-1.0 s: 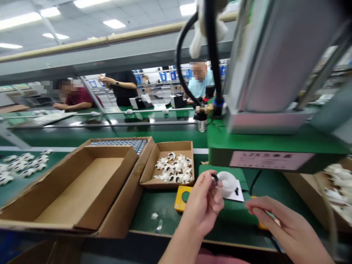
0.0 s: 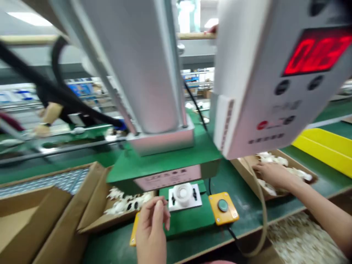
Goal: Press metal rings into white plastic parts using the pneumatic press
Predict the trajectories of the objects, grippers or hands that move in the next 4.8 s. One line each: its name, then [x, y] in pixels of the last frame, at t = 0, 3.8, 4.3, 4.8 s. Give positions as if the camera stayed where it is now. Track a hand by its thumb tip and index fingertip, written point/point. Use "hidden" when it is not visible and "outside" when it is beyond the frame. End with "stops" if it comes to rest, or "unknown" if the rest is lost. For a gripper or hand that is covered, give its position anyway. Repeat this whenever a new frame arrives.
bunch of metal rings: hidden hidden outside [135, 250]
left hand: [161, 204]/[162, 202] outside outside [137, 227]/[142, 221]

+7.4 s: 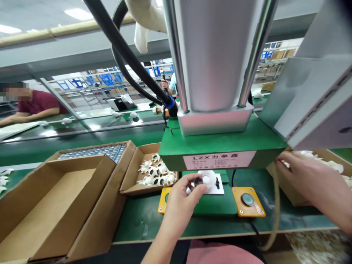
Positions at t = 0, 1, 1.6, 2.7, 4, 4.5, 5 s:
bunch of metal rings: [190, 188] [185, 193] [176, 207] [170, 210] hidden [206, 182] [195, 184]
white plastic part: hidden hidden [207, 178] [207, 185] hidden hidden hidden
left hand: [204, 184]/[202, 179] [184, 181]/[184, 177] [171, 190]/[180, 195] [177, 211]/[174, 198] unknown
right hand: [278, 163]/[278, 161] [296, 159]/[298, 157] [209, 175]/[207, 170] [255, 213]/[244, 196] [303, 158]/[297, 155] [294, 161]/[296, 165] unknown

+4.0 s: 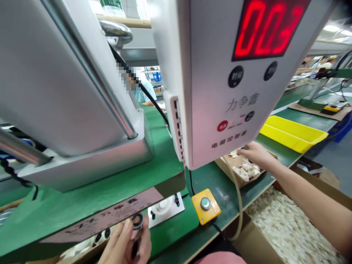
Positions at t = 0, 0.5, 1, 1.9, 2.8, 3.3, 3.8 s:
bunch of metal rings: hidden [152, 222] [139, 232] hidden hidden outside hidden
white plastic part: hidden hidden hidden [167, 210] [163, 208] [129, 215] hidden
right hand: [235, 152]/[231, 150] [232, 154]/[235, 157] unknown

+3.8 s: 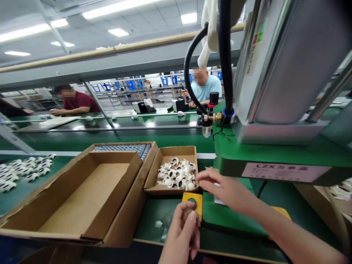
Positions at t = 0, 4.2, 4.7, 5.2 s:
right hand: [201, 183]/[197, 181] [327, 195]/[321, 189] unknown

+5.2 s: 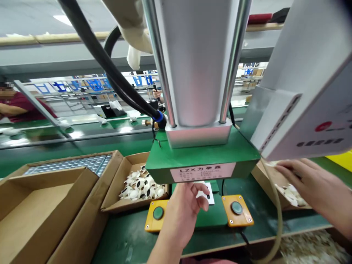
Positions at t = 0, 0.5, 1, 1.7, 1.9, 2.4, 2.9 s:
white plastic part: [272, 164] [197, 185] [197, 191] [198, 192] [198, 192] [194, 195] hidden
left hand: [187, 175]/[196, 177] [153, 201]/[154, 197] [158, 213]/[159, 207] [157, 221]/[158, 212] [148, 214]/[143, 201] [131, 228]/[127, 215] outside
right hand: [272, 175]/[268, 172] [198, 191]/[199, 192] [205, 193]/[203, 188] [244, 219]/[237, 205] [236, 208]/[232, 188] [186, 201]/[185, 197] [155, 195]/[153, 194]

